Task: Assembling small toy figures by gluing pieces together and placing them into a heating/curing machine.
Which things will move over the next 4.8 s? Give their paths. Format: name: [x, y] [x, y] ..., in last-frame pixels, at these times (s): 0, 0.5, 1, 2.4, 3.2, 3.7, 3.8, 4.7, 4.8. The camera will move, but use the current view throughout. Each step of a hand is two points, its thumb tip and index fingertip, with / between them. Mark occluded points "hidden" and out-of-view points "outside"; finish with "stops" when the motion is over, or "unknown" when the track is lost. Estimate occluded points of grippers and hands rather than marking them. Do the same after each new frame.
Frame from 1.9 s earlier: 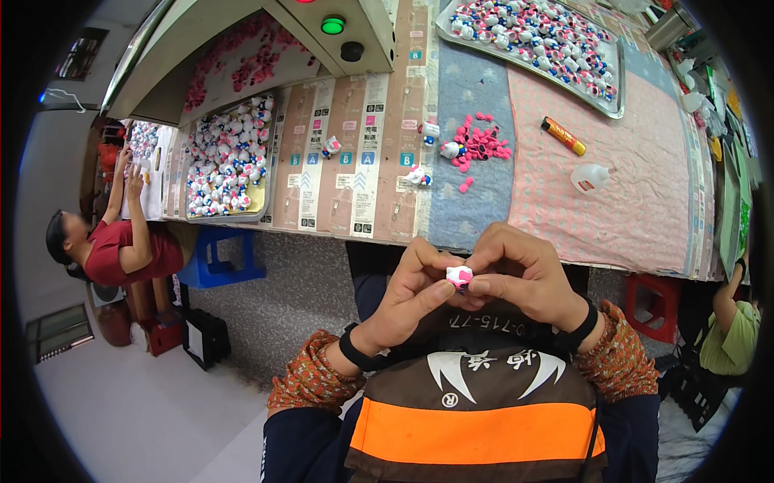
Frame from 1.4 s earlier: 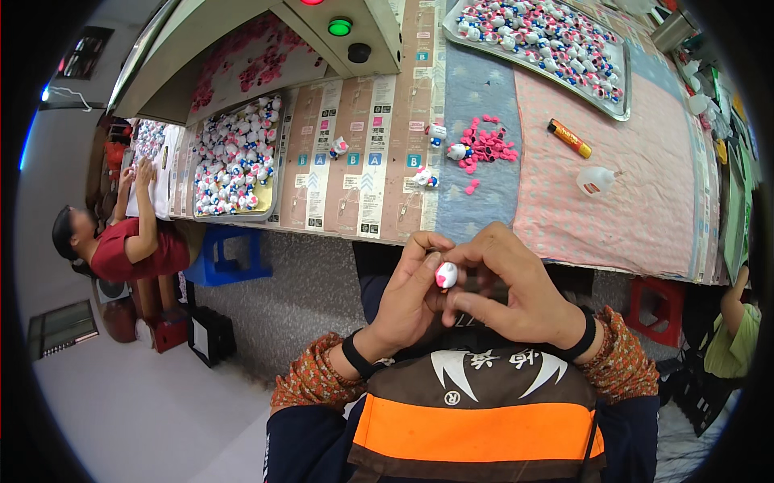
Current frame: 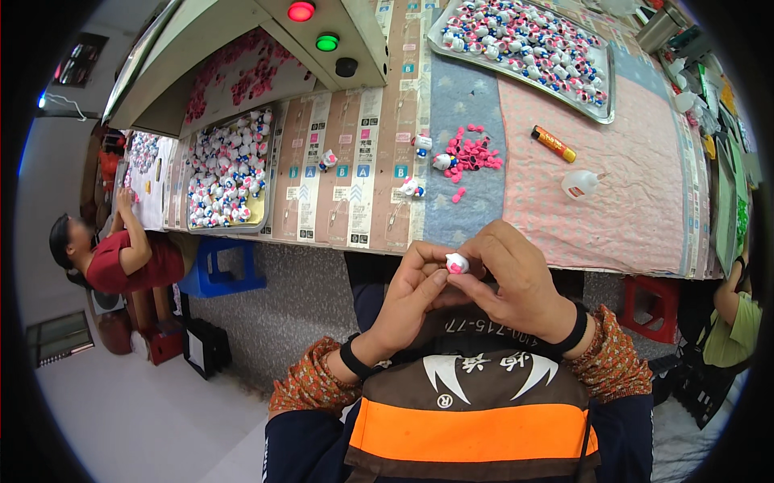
small white cat toy figure: [456, 263] [583, 182] hidden hidden hidden hidden hidden hidden hidden
small white cat toy figure: [412, 187] [412, 187] [412, 187] [423, 218] [433, 251] [432, 261] [432, 255] [448, 263] [448, 264]
translucent glue bottle: [580, 184] [580, 184] [580, 184] [548, 243] [525, 294] [527, 298] [531, 296] [529, 312] [527, 312]
left hand: [443, 270]/[449, 256] [433, 259]/[443, 255] [375, 202]/[382, 196] [438, 226]/[436, 204] [445, 261]/[454, 232] [435, 262]/[444, 240] [434, 261]/[436, 234] [452, 280]/[457, 245] [453, 280]/[458, 246]
right hand: [460, 278]/[469, 257] [578, 193]/[587, 173] [601, 78]/[599, 71] [550, 255]/[537, 231] [507, 310]/[513, 268] [497, 311]/[502, 267] [503, 307]/[510, 262] [509, 320]/[519, 291] [507, 318]/[517, 290]

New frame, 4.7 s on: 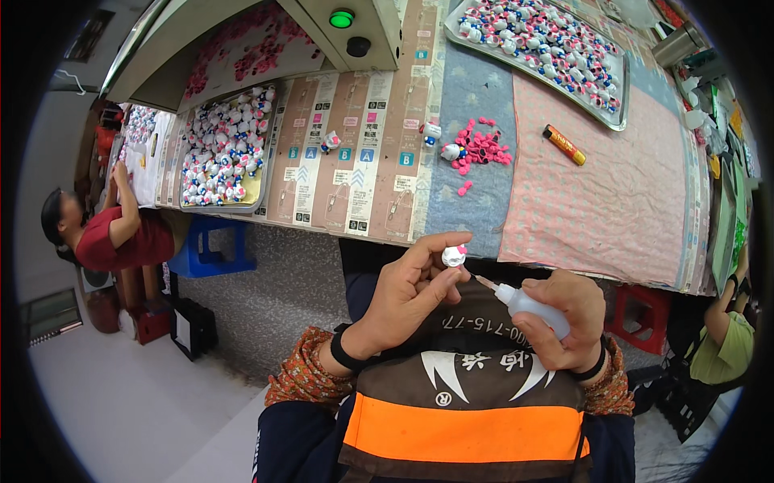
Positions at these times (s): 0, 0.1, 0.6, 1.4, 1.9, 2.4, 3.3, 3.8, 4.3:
small white cat toy figure: [453, 256] [454, 257] [460, 263] [457, 264] [456, 263] [450, 266] [431, 249] [433, 247] [451, 246]
translucent glue bottle: [536, 313] [533, 313] [524, 310] [524, 305] [615, 195] [619, 177] stops
tiny pink toy sunglasses: [464, 188] [464, 188] [464, 188] [464, 188] [464, 188] [464, 188] [465, 189] [471, 189] [486, 243]
left hand: [456, 273]/[463, 238] [457, 274]/[464, 239] [458, 280]/[466, 245] [454, 274]/[469, 244] [451, 271]/[469, 246] [449, 276]/[458, 252] [431, 260]/[440, 229] [432, 258]/[443, 225] [449, 260]/[454, 229]
right hand: [513, 319]/[527, 290] [511, 317]/[525, 289] [504, 313]/[517, 283] [506, 310]/[518, 284] [614, 192]/[614, 171] [616, 184]/[623, 165] [485, 189]/[477, 183] [480, 191]/[481, 182] [499, 238]/[496, 228]

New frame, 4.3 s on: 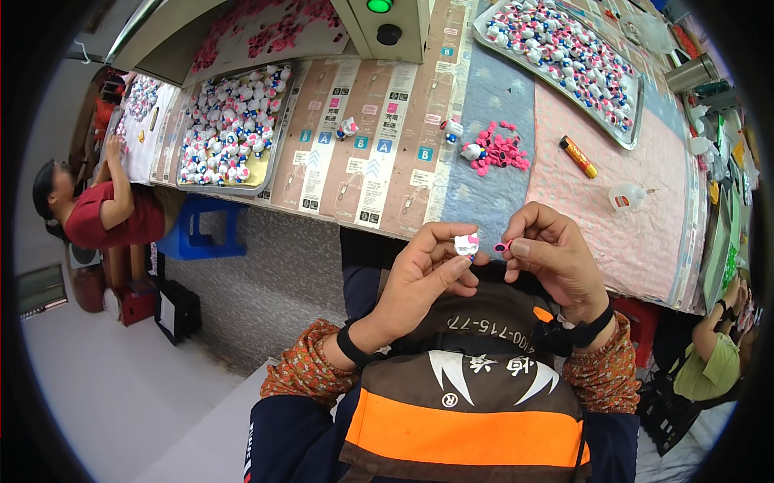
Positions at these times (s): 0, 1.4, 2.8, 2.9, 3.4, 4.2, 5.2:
small white cat toy figure: [467, 246] [475, 266] [472, 283] [472, 276] [469, 271] [468, 275] [467, 267]
tiny pink toy sunglasses: [503, 246] [482, 277] [481, 288] [481, 282] [477, 278] [473, 282] [469, 274]
left hand: [463, 260]/[469, 229] [469, 283]/[474, 249] [466, 289]/[477, 265] [463, 285]/[475, 262] [458, 279]/[470, 254] [455, 280]/[471, 260] [456, 266]/[465, 255]
right hand: [516, 242]/[512, 233] [494, 290]/[496, 278] [479, 297]/[499, 293] [479, 292]/[498, 289] [480, 287]/[496, 281] [479, 287]/[494, 276] [482, 279]/[482, 270]

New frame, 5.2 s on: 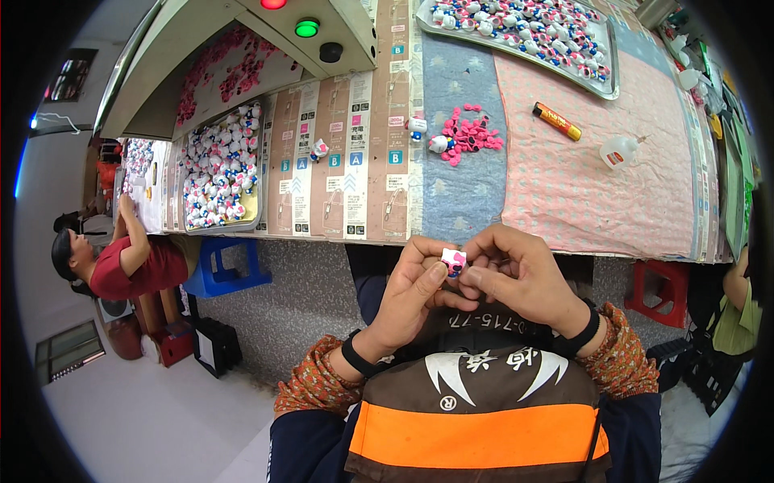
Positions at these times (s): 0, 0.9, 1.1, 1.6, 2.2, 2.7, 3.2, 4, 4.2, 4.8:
small white cat toy figure: [453, 262] [459, 257] [459, 255] [460, 252] [462, 254] [468, 235] hidden hidden hidden hidden
tiny pink toy sunglasses: [455, 269] [460, 258] [459, 254] [464, 252] [470, 255] hidden hidden hidden hidden hidden
left hand: [440, 263]/[452, 250] [447, 259]/[452, 248] [448, 258]/[456, 239] [459, 269]/[458, 239] [463, 270]/[460, 239] [465, 261]/[463, 226] [350, 202]/[352, 177] [258, 150]/[258, 138] [257, 150]/[257, 134] [267, 143]/[254, 128]
right hand: [470, 272]/[469, 263] [473, 254]/[469, 257] [476, 246]/[470, 255] [472, 249]/[464, 253] [477, 250]/[459, 251] [472, 235]/[468, 239] [547, 39]/[556, 54] [548, 156]/[540, 132] [571, 190]/[565, 179] [563, 208]/[557, 204]

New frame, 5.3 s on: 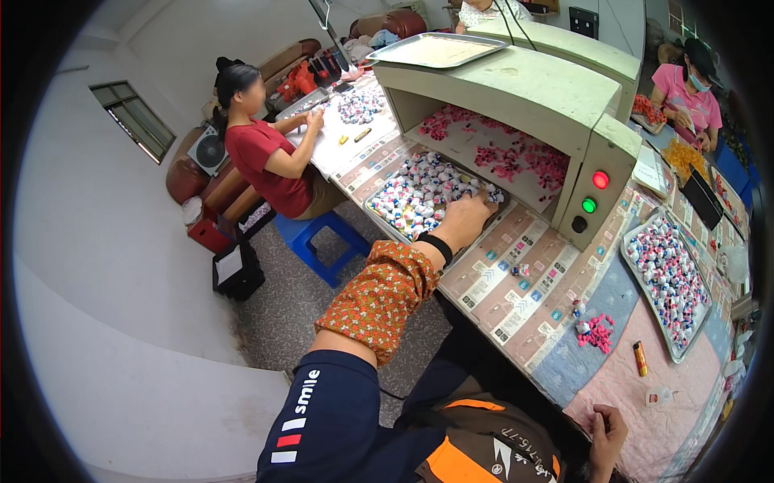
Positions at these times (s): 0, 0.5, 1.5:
metal tray of toy figures: [432, 197] [433, 199] [478, 232]
left hand: [483, 218]/[490, 210] [486, 229]/[487, 209] [528, 268]/[530, 249]

